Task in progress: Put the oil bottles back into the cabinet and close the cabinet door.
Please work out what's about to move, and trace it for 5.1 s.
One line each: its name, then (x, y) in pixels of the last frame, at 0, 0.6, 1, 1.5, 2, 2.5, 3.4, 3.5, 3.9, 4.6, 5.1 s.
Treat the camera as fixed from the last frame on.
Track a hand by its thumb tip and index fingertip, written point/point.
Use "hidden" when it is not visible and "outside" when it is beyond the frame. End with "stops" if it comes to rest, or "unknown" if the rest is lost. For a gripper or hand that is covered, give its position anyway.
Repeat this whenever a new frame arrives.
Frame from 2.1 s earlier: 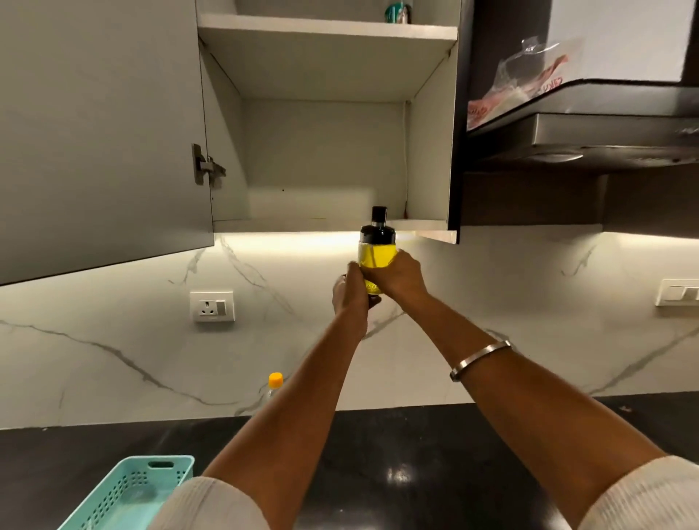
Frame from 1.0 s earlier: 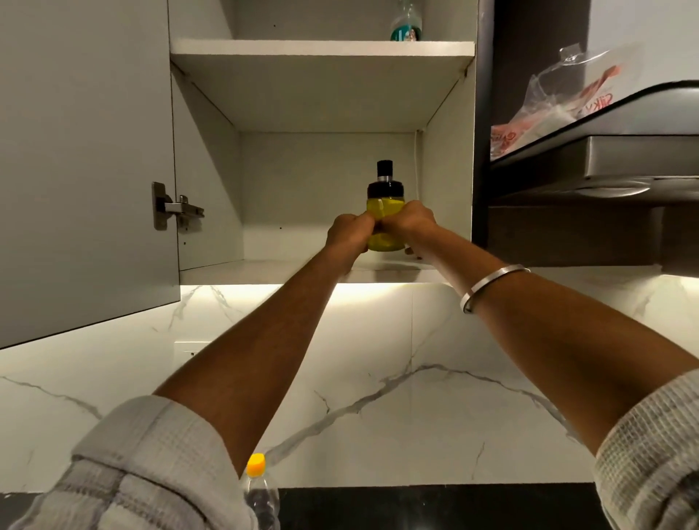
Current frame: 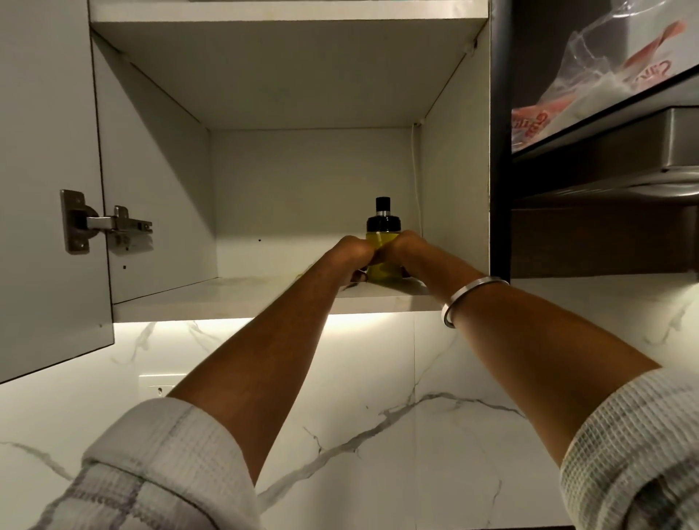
large clear plastic bottle with orange cap: outside outside outside outside outside outside outside outside outside (225, 493) (230, 257)
left hand: (372, 251)/(371, 258) (367, 253)/(358, 258) (341, 255)/(332, 270) (275, 320)/(283, 292) (227, 529)/(228, 495) outside outside outside outside (246, 483)/(272, 473) (214, 335)/(224, 320)
right hand: (363, 267)/(381, 260) (349, 265)/(383, 249) (340, 257)/(364, 252) (295, 326)/(292, 293) (237, 517)/(237, 484) outside outside outside outside/(274, 522) (243, 438)/(307, 382) (208, 252)/(298, 222)

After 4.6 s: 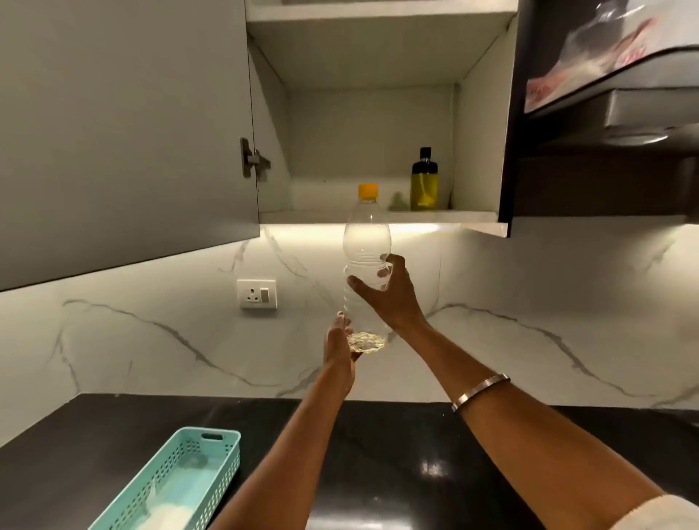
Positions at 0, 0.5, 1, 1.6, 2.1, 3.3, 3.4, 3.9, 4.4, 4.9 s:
large clear plastic bottle with orange cap: (367, 271) (368, 173) (367, 117) (362, 143) (361, 153) (365, 130) stops
left hand: (343, 313)/(353, 316) (339, 220)/(341, 214) (364, 152)/(343, 147) (365, 168)/(341, 165) (362, 191)/(345, 181) (356, 207)/(343, 179) (358, 206)/(343, 177) (343, 208)/(327, 158) (231, 165)/(216, 90) unknown
right hand: (350, 279)/(380, 259) (347, 171)/(384, 158) (350, 108)/(384, 101) (347, 146)/(377, 138) (354, 182)/(378, 173) (376, 208)/(385, 184) (379, 209)/(389, 181) (397, 208)/(403, 167) (369, 188)/(379, 137) (297, 186)/(306, 140)

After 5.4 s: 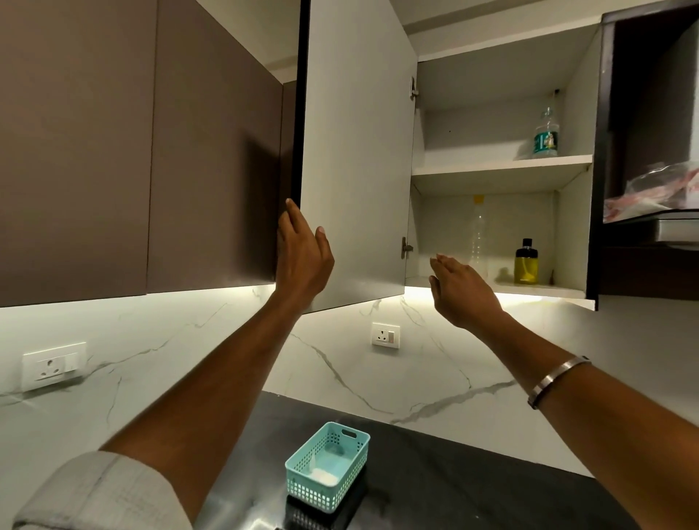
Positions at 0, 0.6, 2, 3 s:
brown cabinet door with grey inner face: (356, 151) (389, 155) (523, 174) (488, 198)
left hand: (319, 226)/(286, 200) (366, 221)/(351, 193) (557, 285)/(548, 258) (517, 276)/(512, 252)
right hand: (433, 278)/(434, 260) (453, 260)/(451, 241) (594, 293)/(592, 250) (574, 290)/(582, 253)

